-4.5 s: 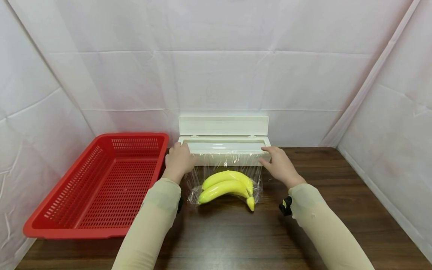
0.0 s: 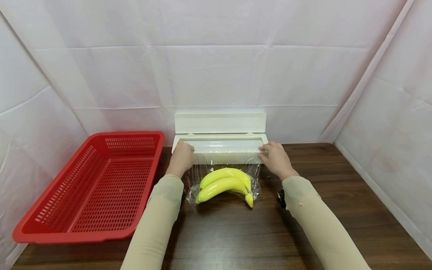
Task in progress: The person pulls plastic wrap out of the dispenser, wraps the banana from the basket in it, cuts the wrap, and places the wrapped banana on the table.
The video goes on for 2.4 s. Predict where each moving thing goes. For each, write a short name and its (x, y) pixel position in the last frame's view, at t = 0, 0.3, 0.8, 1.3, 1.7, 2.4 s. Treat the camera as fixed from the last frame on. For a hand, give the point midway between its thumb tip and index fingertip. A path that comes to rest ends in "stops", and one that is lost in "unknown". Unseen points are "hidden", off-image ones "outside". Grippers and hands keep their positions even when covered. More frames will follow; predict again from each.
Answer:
left hand: (192, 155) (193, 155) (194, 155) (197, 156) (201, 155) unknown

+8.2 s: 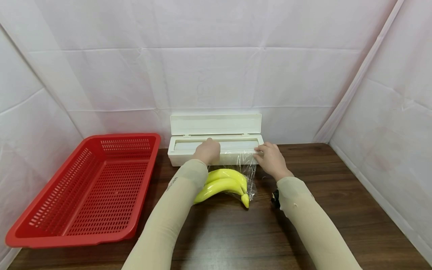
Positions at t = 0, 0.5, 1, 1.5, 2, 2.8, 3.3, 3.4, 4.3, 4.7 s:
clear plastic wrap sheet: (223, 166) (224, 166) (225, 166) (226, 166) (226, 166) (228, 165) (229, 166) (229, 166) (232, 165) (233, 165)
left hand: (217, 155) (218, 156) (218, 157) (218, 156) (221, 157) (223, 157) (223, 157) (224, 156) (229, 156) (230, 156)

